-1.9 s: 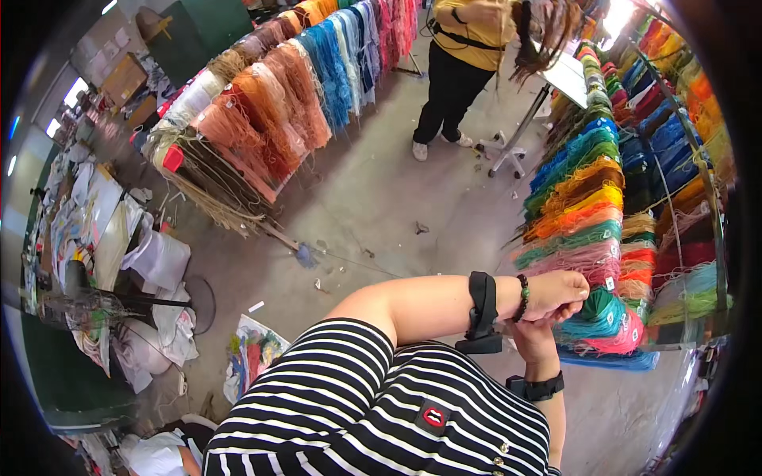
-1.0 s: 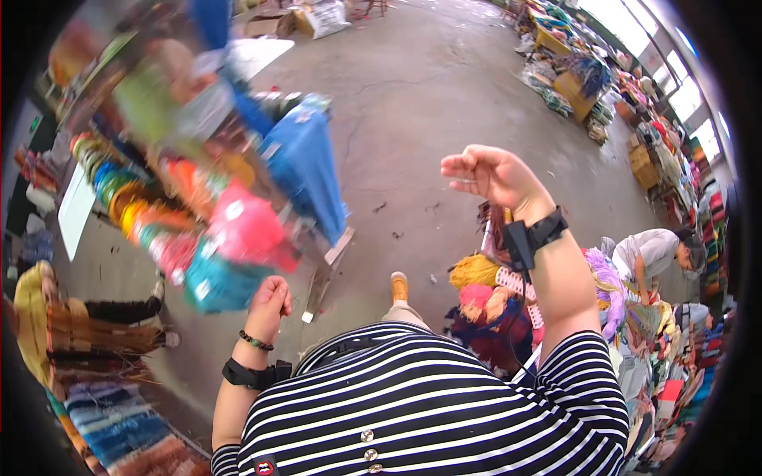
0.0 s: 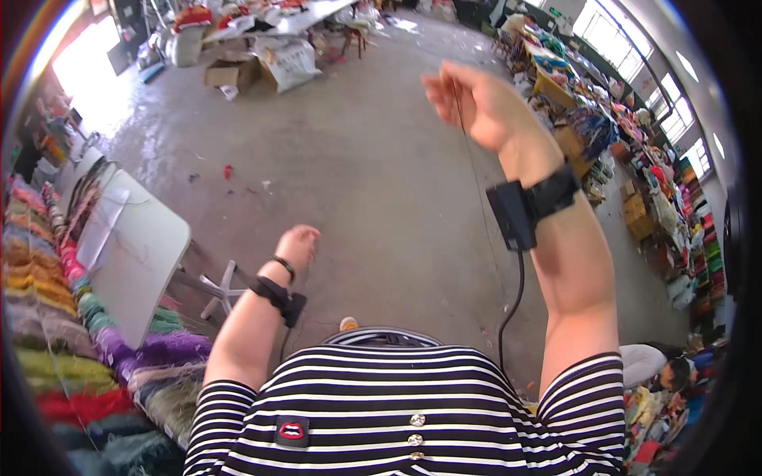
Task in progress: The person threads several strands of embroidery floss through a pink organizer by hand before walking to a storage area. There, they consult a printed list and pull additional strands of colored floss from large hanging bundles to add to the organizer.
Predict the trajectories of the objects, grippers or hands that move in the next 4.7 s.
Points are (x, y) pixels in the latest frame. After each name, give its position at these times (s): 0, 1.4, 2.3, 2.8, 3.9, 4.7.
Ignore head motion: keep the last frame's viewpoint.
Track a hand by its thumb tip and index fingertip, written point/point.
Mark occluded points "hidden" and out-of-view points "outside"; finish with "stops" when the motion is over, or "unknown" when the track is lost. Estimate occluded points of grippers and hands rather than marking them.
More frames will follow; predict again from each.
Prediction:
dark green floss strand: (466, 137) hidden (102, 169) (99, 191) stops
left hand: (313, 234)/(318, 235) (191, 165)/(194, 166) (97, 189)/(98, 191) (100, 193)/(99, 196) (102, 197)/(100, 207) (101, 191)/(97, 202)
right hand: (446, 64)/(443, 80) (169, 36)/(171, 38) (96, 161)/(98, 166) (95, 193)/(100, 195) stops

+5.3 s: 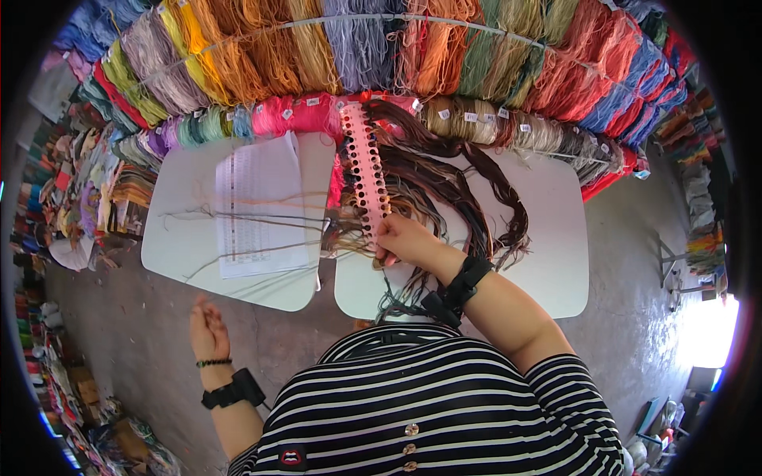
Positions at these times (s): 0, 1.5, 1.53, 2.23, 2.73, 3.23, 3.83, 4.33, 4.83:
pink organizer full of brown and multicolored floss: (367, 174) (365, 242) (368, 243) (381, 246) (363, 254) (336, 241) (368, 248) stops
left hand: (199, 306)/(204, 297) (353, 240)/(361, 234) (355, 243)/(363, 237) (367, 237)/(373, 239) (354, 250)/(357, 249) (329, 237)/(334, 237) (361, 245)/(361, 248) stops
right hand: (382, 240)/(383, 240) (428, 204)/(443, 155) (426, 206)/(434, 159) (419, 270)/(412, 247) (436, 285)/(429, 285) (536, 293)/(532, 295) (523, 286)/(522, 267) (428, 297)/(426, 308) (512, 284)/(512, 269)

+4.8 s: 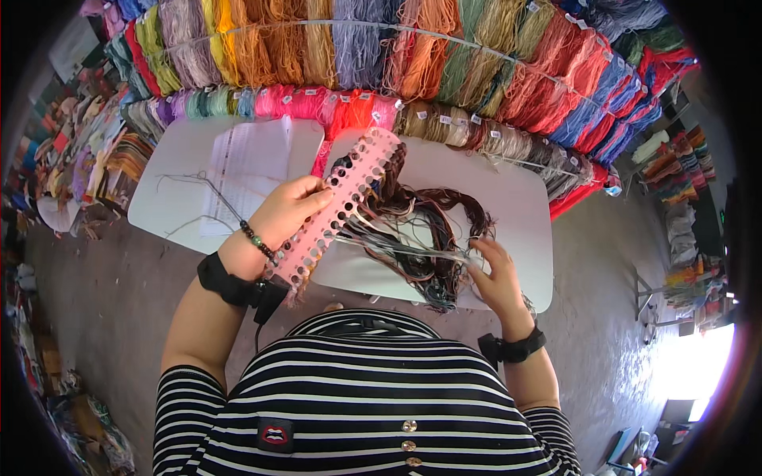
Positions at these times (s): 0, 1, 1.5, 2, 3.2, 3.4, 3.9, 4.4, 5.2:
pink organizer full of brown and multicolored floss: (337, 207) (340, 203) (347, 207) (354, 209) (350, 202) (354, 209) (348, 217) (350, 221) (341, 219)
left hand: (330, 196)/(328, 202) (340, 187)/(340, 193) (348, 191)/(346, 198) (357, 189)/(355, 195) (345, 190)/(341, 196) (346, 205)/(338, 211) (336, 213)/(330, 221) (339, 221)/(334, 227) (329, 218)/(327, 222)
right hand: (469, 262)/(470, 249) (365, 270)/(360, 268) (342, 273)/(341, 281) (338, 280)/(334, 281) (388, 254)/(384, 241) (399, 225)/(399, 204) (404, 246)/(401, 245) (405, 225)/(399, 211) (411, 237)/(409, 236)

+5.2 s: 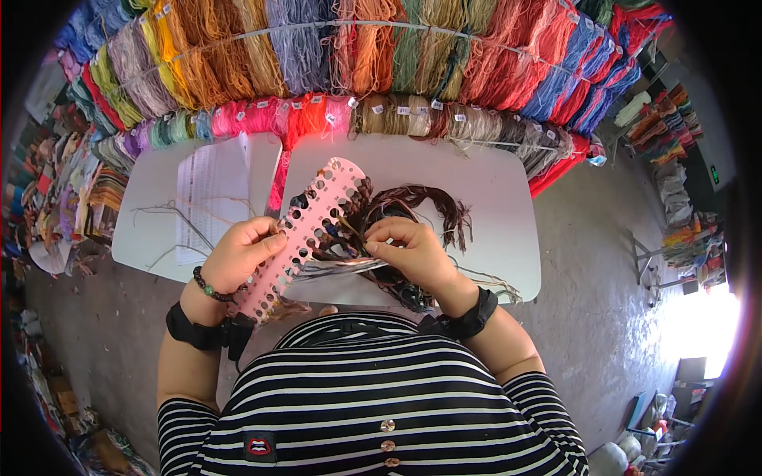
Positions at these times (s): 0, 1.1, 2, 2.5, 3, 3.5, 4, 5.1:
pink organizer full of brown and multicolored floss: (296, 237) (291, 238) (349, 171) (380, 151) (381, 161) (380, 168) (382, 168) (379, 155)
left hand: (284, 238)/(284, 241) (277, 236)/(281, 241) (300, 166)/(302, 142) (365, 230)/(364, 215) (357, 229)/(363, 230) (352, 241)/(359, 238) (370, 257)/(373, 239) (374, 284)/(378, 281)
right hand: (372, 245)/(371, 244) (367, 248)/(358, 254) (380, 227)/(369, 221) (410, 195)/(385, 186) (405, 198)/(384, 192) (403, 203)/(379, 199) (410, 196)/(387, 195) (403, 204)/(384, 215)

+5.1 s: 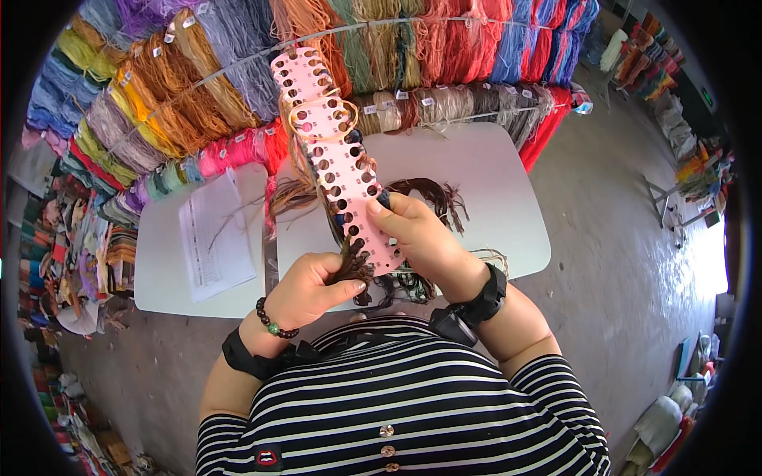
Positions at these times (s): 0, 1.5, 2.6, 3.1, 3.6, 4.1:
pink organizer full of brown and multicolored floss: (337, 161) (429, 137) hidden outside outside outside
printed paper list: hidden (225, 252) outside outside outside outside
left hand: (361, 285)/(366, 281) (214, 276)/(201, 283) outside outside outside outside
right hand: (370, 201)/(356, 216) (460, 179)/(454, 184) (249, 436)/(253, 431) outside outside outside

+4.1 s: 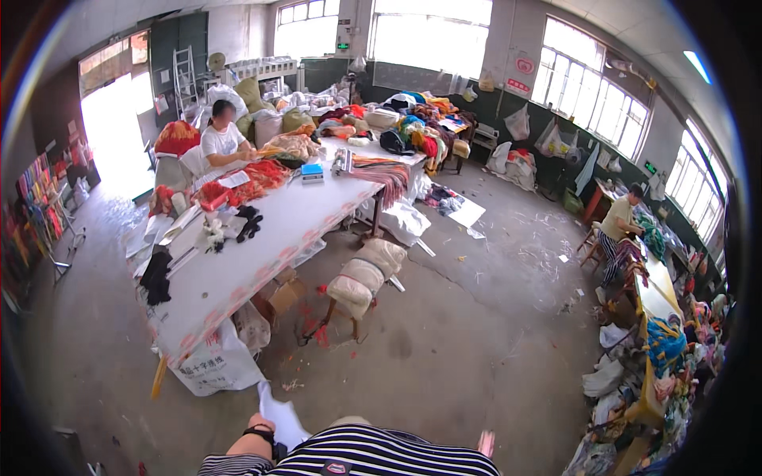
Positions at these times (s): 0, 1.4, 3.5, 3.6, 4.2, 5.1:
pink organizer full of brown and multicolored floss: (486, 445) (544, 234) (518, 143) (516, 141) (486, 113) (459, 118)
printed paper list: (281, 416) (437, 230) (475, 154) (476, 154) (465, 131) (477, 129)
left hand: (275, 422)/(272, 422) (443, 228)/(442, 231) (477, 155)/(475, 156) (475, 153)/(474, 155) (467, 131)/(465, 131) (481, 127)/(481, 128)
right hand: (489, 458)/(496, 458) (546, 238)/(544, 241) (518, 144)/(516, 144) (517, 142)/(515, 142) (487, 114)/(486, 114) (462, 128)/(462, 129)

